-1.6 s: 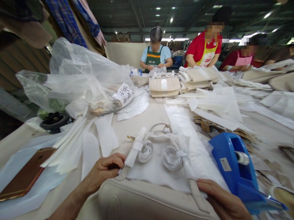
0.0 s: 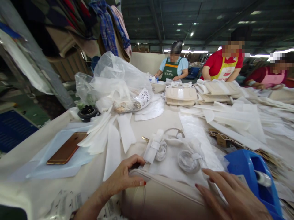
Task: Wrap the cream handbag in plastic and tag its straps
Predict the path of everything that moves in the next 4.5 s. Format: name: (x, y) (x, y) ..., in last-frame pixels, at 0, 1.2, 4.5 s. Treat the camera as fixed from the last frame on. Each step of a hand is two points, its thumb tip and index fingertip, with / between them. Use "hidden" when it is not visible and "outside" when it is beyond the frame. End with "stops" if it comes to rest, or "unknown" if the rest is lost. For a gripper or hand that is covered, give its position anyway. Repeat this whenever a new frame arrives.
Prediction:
cream handbag with wrapped straps: (165, 196) (145, 163) (141, 181)
left hand: (146, 184)/(144, 168) (135, 158)/(144, 163) (141, 179)/(140, 173)
right hand: (198, 185)/(196, 171) (156, 154)/(142, 155) (150, 170)/(135, 164)

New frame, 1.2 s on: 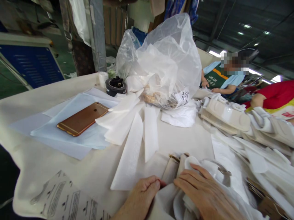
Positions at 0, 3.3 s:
cream handbag with wrapped straps: (177, 202) outside
left hand: (161, 180)/(167, 190) outside
right hand: (205, 205)/(178, 190) outside/(178, 219)

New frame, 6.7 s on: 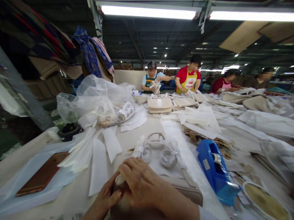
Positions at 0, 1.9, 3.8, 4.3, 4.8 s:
cream handbag with wrapped straps: (161, 193) (156, 185) (153, 153) (157, 176) (157, 180)

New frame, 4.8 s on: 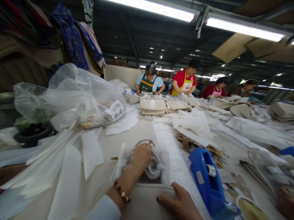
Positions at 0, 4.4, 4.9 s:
cream handbag with wrapped straps: (142, 200) hidden (151, 184)

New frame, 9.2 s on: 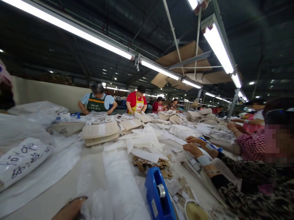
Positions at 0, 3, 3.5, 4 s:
small white wrapping strip: hidden (82, 180) (80, 191) (80, 203)

